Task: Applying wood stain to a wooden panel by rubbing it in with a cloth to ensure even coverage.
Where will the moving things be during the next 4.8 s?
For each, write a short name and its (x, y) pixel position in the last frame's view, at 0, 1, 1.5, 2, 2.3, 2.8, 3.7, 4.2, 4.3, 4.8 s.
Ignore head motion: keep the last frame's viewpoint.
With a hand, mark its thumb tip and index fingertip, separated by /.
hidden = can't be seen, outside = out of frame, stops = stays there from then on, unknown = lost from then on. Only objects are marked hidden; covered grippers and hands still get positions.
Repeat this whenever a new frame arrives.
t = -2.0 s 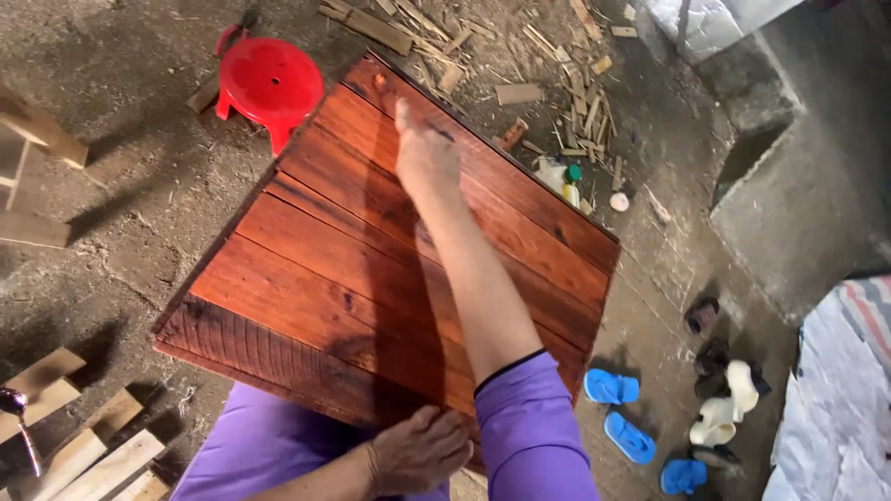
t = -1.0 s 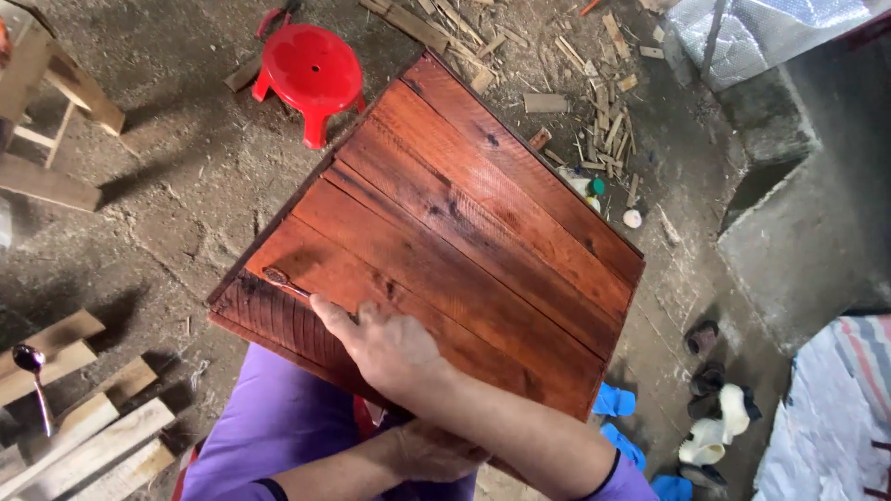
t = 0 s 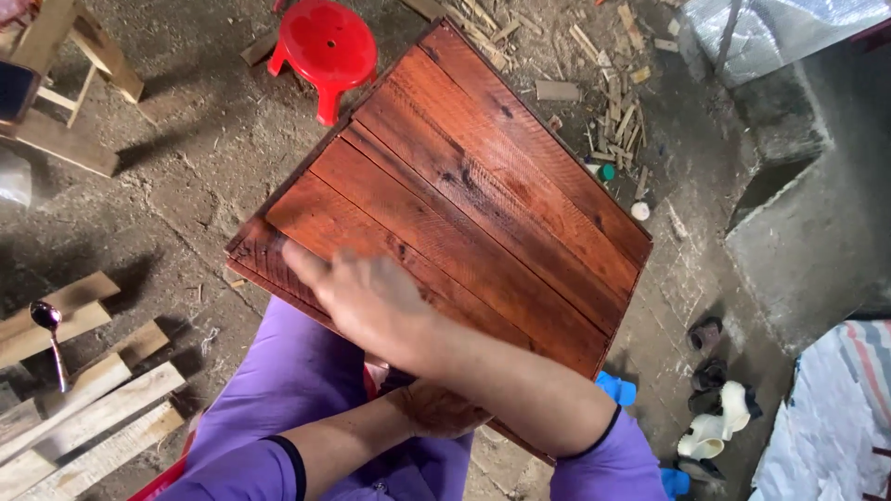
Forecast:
red-stained wooden plank panel: (445, 223) (458, 212) (459, 225) (441, 216) (438, 219) (437, 222) (448, 243) (430, 240) (432, 232) (458, 238)
stain-covered toothbrush: (274, 239) (335, 272) (669, 395) (625, 438) (624, 436) (622, 426) (621, 429) (625, 423) (628, 418) (622, 406)
right hand: (331, 284)/(284, 246) (391, 309)/(354, 276) (628, 403)/(642, 392) (586, 436)/(595, 432) (590, 434)/(597, 427) (590, 427)/(598, 420) (591, 435)/(597, 423) (592, 431)/(598, 419) (595, 428)/(601, 416) (587, 427)/(606, 410)

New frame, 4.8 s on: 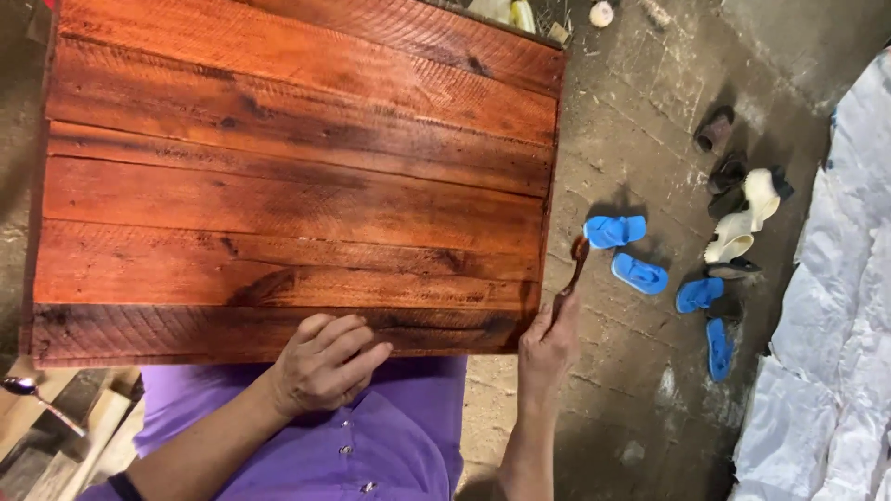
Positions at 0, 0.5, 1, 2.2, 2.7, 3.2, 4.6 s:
red-stained wooden plank panel: (301, 167) (282, 166) (276, 167) (293, 162) (312, 168) (302, 157) (301, 163)
stain-covered toothbrush: (575, 273) (518, 287) (510, 312) (464, 293) (377, 173) (533, 83) outside
left hand: (373, 363)/(387, 350) (351, 379)/(366, 365) (348, 353)/(352, 352) (352, 341)/(354, 338) (355, 350)/(361, 342) stops
right hand: (542, 307)/(560, 283) (507, 310)/(523, 301) (500, 368)/(507, 317) (469, 368)/(477, 305) (408, 233)/(381, 170) (518, 150)/(532, 76) (234, 77)/outside

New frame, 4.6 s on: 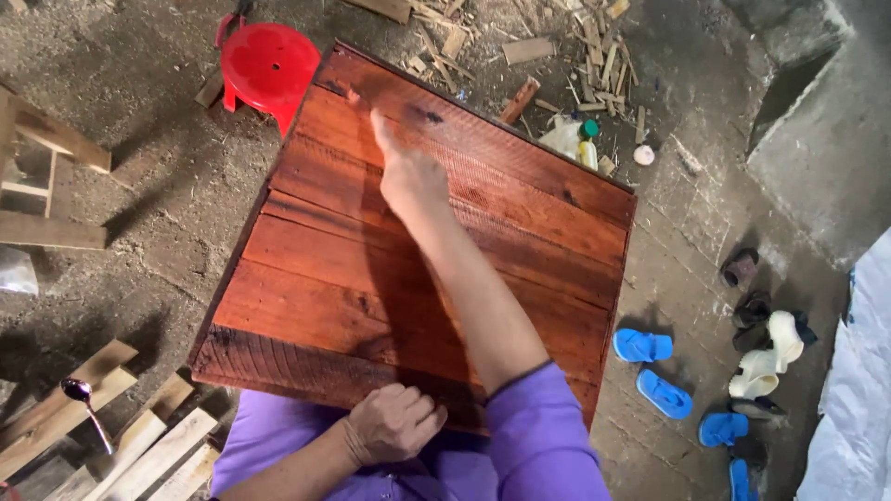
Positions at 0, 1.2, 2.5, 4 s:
stain-covered toothbrush: (365, 107) (358, 256) (593, 273) (576, 348)
right hand: (398, 181)/(363, 120) (411, 305)/(377, 254) (592, 301)/(566, 318) (580, 395)/(576, 352)

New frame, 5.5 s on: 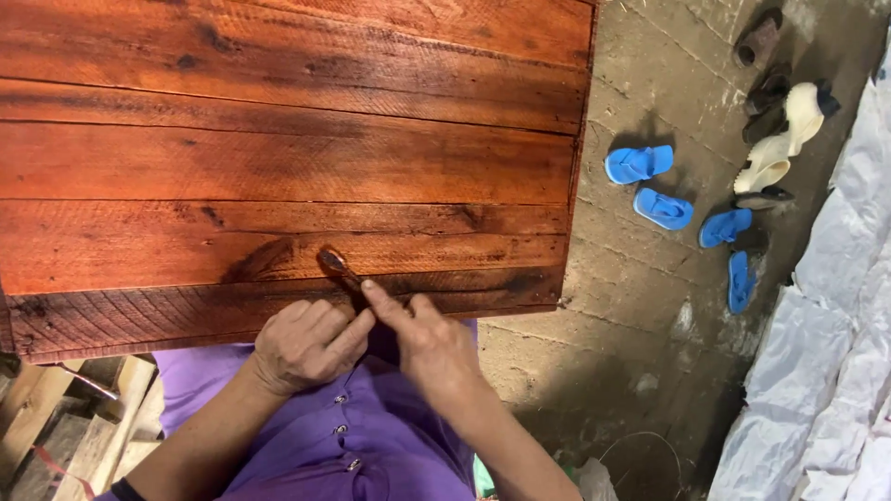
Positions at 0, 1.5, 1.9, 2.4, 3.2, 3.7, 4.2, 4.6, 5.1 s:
red-stained wooden plank panel: (285, 116) (261, 147) (261, 147) (261, 147) (235, 115) (238, 121) (251, 122) (228, 120) (233, 135)
stain-covered toothbrush: (348, 276) (384, 312) (355, 323) (392, 302) (131, 289) (234, 287) (258, 258) (281, 276) (242, 297)
left hand: (366, 330)/(379, 309) outside/(94, 234) outside (38, 356)/outside (42, 357)/outside (42, 350)/outside (56, 343)/outside (44, 352)/outside (38, 363)/outside
right hand: (414, 320)/(376, 281) (421, 352)/(399, 324) (379, 371)/(377, 326) (443, 338)/(403, 310) (257, 301)/(170, 292) (347, 300)/(261, 284) (363, 276)/(287, 260) (374, 284)/(297, 275) (337, 303)/(253, 291)

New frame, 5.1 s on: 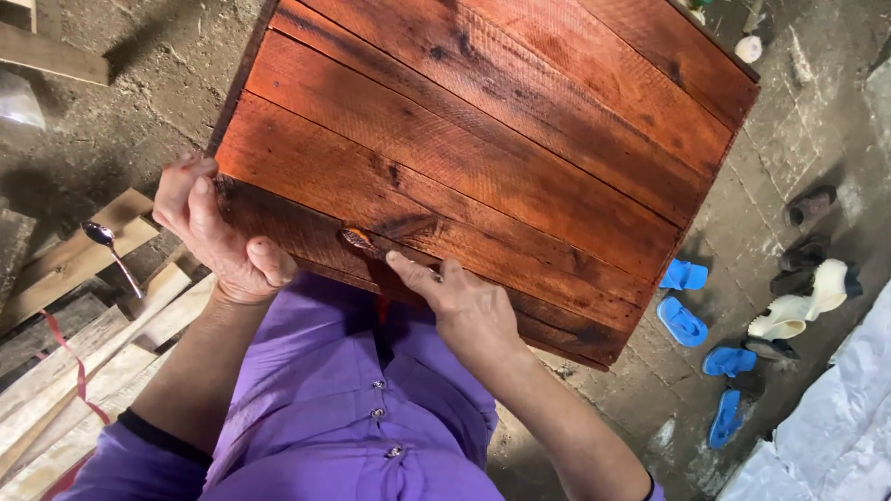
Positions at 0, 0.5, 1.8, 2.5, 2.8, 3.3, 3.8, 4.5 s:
red-stained wooden plank panel: (473, 122) (475, 104) (496, 123) (489, 128) (496, 121) (493, 120) (496, 116) (497, 113)
stain-covered toothbrush: (373, 249) (406, 249) (507, 281) (631, 270) (378, 194) (293, 58) outside outside
left hand: (255, 238)/(197, 171) (257, 235)/(200, 171) (279, 220)/(226, 169) (274, 217)/(228, 173) (273, 213)/(227, 167) (276, 217)/(235, 169) (272, 217)/(236, 172) (273, 211)/(254, 171)
right hand: (446, 287)/(386, 248) (480, 298)/(423, 260) (522, 337)/(501, 315) (616, 316)/(617, 274) (436, 261)/(404, 205) (368, 110)/(316, 56) outside outside

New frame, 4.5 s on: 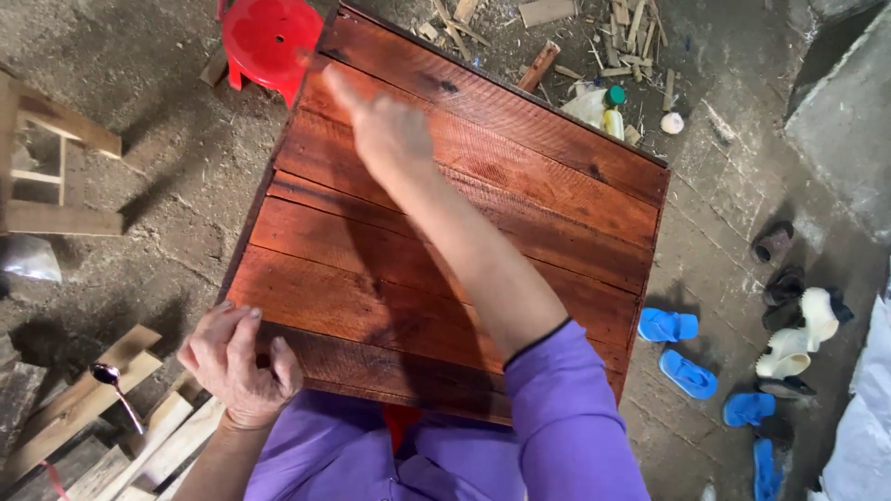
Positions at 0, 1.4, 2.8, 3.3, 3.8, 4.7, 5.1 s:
red-stained wooden plank panel: (455, 230) (468, 244) (462, 236) (460, 241) (464, 245) (462, 232) (462, 232)
stain-covered toothbrush: (317, 64) (446, 80) (583, 179) (553, 210) (500, 283) (666, 246) (591, 423)
right hand: (362, 101)/(335, 90) (472, 136)/(443, 107) (603, 244)/(599, 184) (570, 230)/(551, 229) (539, 317)/(512, 301) (660, 295)/(669, 258) (584, 478)/(587, 432)

